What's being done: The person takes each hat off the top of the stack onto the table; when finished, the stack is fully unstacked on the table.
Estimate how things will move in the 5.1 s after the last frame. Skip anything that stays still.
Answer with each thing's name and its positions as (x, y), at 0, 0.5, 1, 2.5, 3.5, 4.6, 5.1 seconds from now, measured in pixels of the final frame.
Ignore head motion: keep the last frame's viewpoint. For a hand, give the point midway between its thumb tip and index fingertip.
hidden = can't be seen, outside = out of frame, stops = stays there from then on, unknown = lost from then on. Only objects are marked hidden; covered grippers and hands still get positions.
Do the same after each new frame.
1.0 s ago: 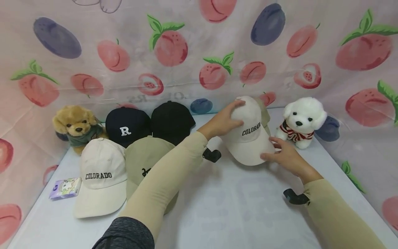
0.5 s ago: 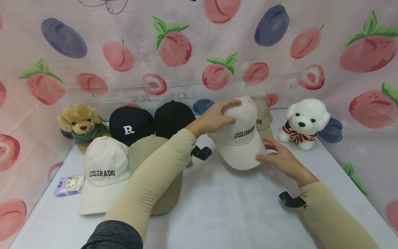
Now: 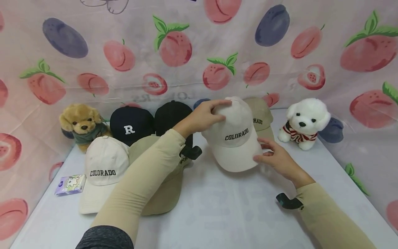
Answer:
off-white COLORADO cap: (233, 135) (230, 138) (226, 143) (221, 153) (224, 164) (225, 174) (219, 176)
left hand: (230, 110) (221, 112) (219, 115) (215, 122) (217, 132) (219, 140) (213, 142)
right hand: (257, 147) (254, 150) (251, 154) (245, 162) (247, 171) (249, 180) (244, 183)

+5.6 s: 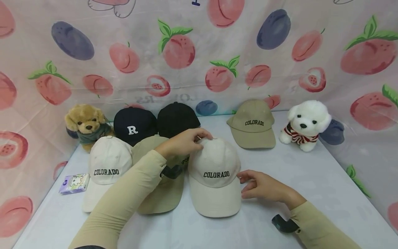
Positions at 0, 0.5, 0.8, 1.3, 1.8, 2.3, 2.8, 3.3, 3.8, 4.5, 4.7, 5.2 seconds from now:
off-white COLORADO cap: (215, 177) (210, 176) stops
left hand: (208, 143) (202, 142) stops
right hand: (240, 184) (235, 184) (232, 184) (231, 183) (233, 179) (245, 165) (259, 144) (262, 141) (263, 138) (260, 138) (260, 136) unknown

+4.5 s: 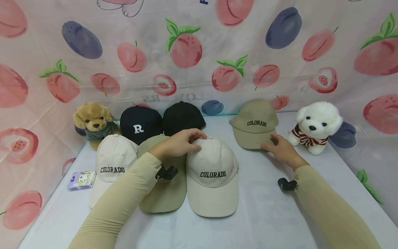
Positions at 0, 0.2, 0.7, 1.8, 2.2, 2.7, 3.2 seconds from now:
khaki COLORADO cap: (255, 124) (255, 124) hidden (229, 127) (228, 127) (225, 127) (221, 127)

